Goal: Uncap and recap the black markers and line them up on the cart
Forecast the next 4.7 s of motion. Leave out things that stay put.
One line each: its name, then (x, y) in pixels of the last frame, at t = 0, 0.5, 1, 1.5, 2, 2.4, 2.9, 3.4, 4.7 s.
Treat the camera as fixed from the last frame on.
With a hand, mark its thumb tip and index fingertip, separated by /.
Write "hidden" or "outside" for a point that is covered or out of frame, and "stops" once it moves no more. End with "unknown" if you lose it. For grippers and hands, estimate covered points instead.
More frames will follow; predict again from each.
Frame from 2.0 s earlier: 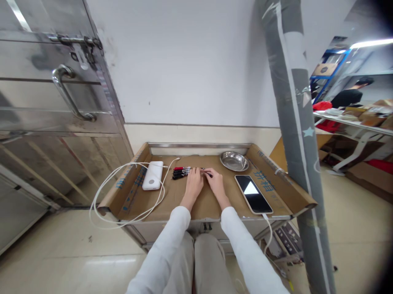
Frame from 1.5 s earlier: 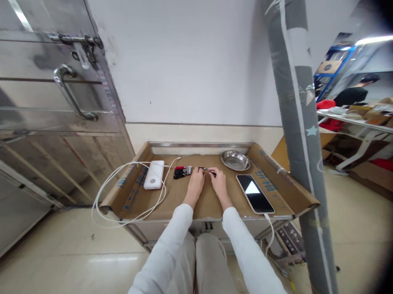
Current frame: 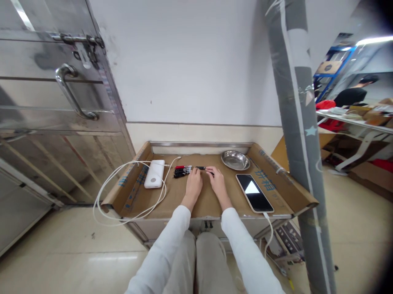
black marker: (181, 176) (181, 176) (181, 176) (181, 176) (181, 176) (184, 174) (188, 173) (196, 177) (203, 174)
left hand: (200, 175)/(203, 174) (198, 173)/(202, 173) (199, 174)/(202, 170) (201, 173)/(203, 174) (200, 172)/(201, 173) (186, 174)/(186, 172) (193, 176)/(193, 171) (195, 179)/(194, 176) (203, 173)/(202, 167)

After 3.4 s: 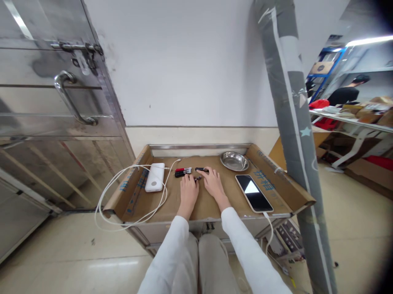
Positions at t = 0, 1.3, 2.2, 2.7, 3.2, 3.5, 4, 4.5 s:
black marker: (196, 179) (203, 176) (205, 174) (206, 172) (204, 176) (198, 176) (202, 172) (203, 172)
left hand: (195, 181)/(194, 178) (203, 175)/(201, 169) (202, 176)/(203, 169) (204, 172)/(208, 166) (197, 172)/(200, 167) (189, 173)/(189, 169) (192, 169)/(192, 167) (194, 170)/(194, 167)
right hand: (207, 178)/(199, 171) (207, 175)/(204, 176) (210, 175)/(206, 173) (215, 173)/(213, 170) (204, 182)/(201, 176) (205, 180)/(202, 179) (212, 175)/(209, 175) (212, 174)/(208, 173)

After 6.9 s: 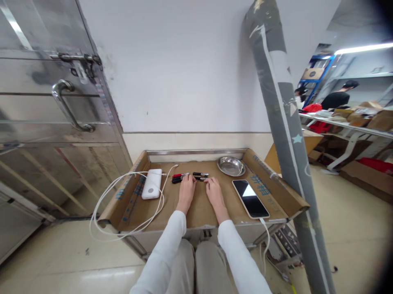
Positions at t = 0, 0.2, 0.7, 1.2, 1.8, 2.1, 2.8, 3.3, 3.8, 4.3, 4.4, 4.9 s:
black marker: (177, 180) (177, 180) (181, 179) (196, 186) (195, 181) (195, 181) (196, 182) (196, 181) (200, 185) stops
left hand: (194, 180)/(195, 182) (189, 182)/(191, 181) (181, 182)/(180, 179) (198, 185)/(198, 182) (188, 181)/(190, 176) (188, 181)/(191, 177) (188, 182)/(192, 178) (187, 181)/(190, 178) (195, 185)/(198, 185) stops

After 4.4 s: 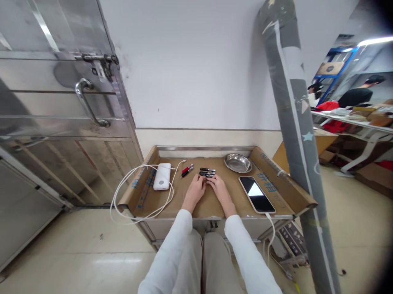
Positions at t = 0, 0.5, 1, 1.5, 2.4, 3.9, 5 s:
black marker: (188, 172) (188, 172) (188, 172) (187, 173) (203, 175) (208, 177) (208, 178)
left hand: (203, 183)/(206, 180) (204, 180)/(205, 180) (201, 180)/(204, 181) (188, 179)/(189, 174) (194, 178)/(198, 174) (203, 181)/(204, 179) (203, 180)/(204, 181)
right hand: (209, 180)/(204, 180) (212, 180)/(208, 178) (216, 181)/(211, 179) (210, 183)/(204, 183) (212, 180)/(209, 169) (216, 177)/(212, 174) (214, 181)/(210, 181)

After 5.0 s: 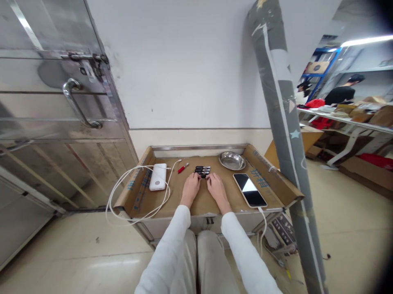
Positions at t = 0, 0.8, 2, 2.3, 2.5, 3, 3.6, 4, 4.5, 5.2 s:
red marker: (183, 168) (184, 171) (196, 174) (196, 174) (203, 178) stops
left hand: (199, 179)/(200, 179) (184, 176)/(186, 172) (189, 174)/(188, 170) (188, 174)/(188, 171) (198, 179)/(199, 178) (198, 182)/(200, 181) (199, 181)/(201, 182) (198, 181)/(199, 182) (188, 179)/(190, 179) (189, 181)/(191, 181)

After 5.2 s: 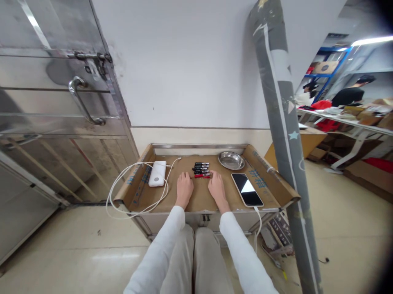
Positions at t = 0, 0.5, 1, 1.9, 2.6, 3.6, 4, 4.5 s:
red marker: (202, 176) (202, 176) (203, 176) (201, 175) (203, 176) (204, 177) (199, 174) (187, 173)
left hand: (188, 179)/(189, 179) (187, 178)/(188, 177) (196, 180)/(199, 179) (199, 176)/(200, 175) (200, 178)/(202, 178) (201, 179)/(201, 178) (198, 177)/(199, 175) (182, 176)/(185, 174)

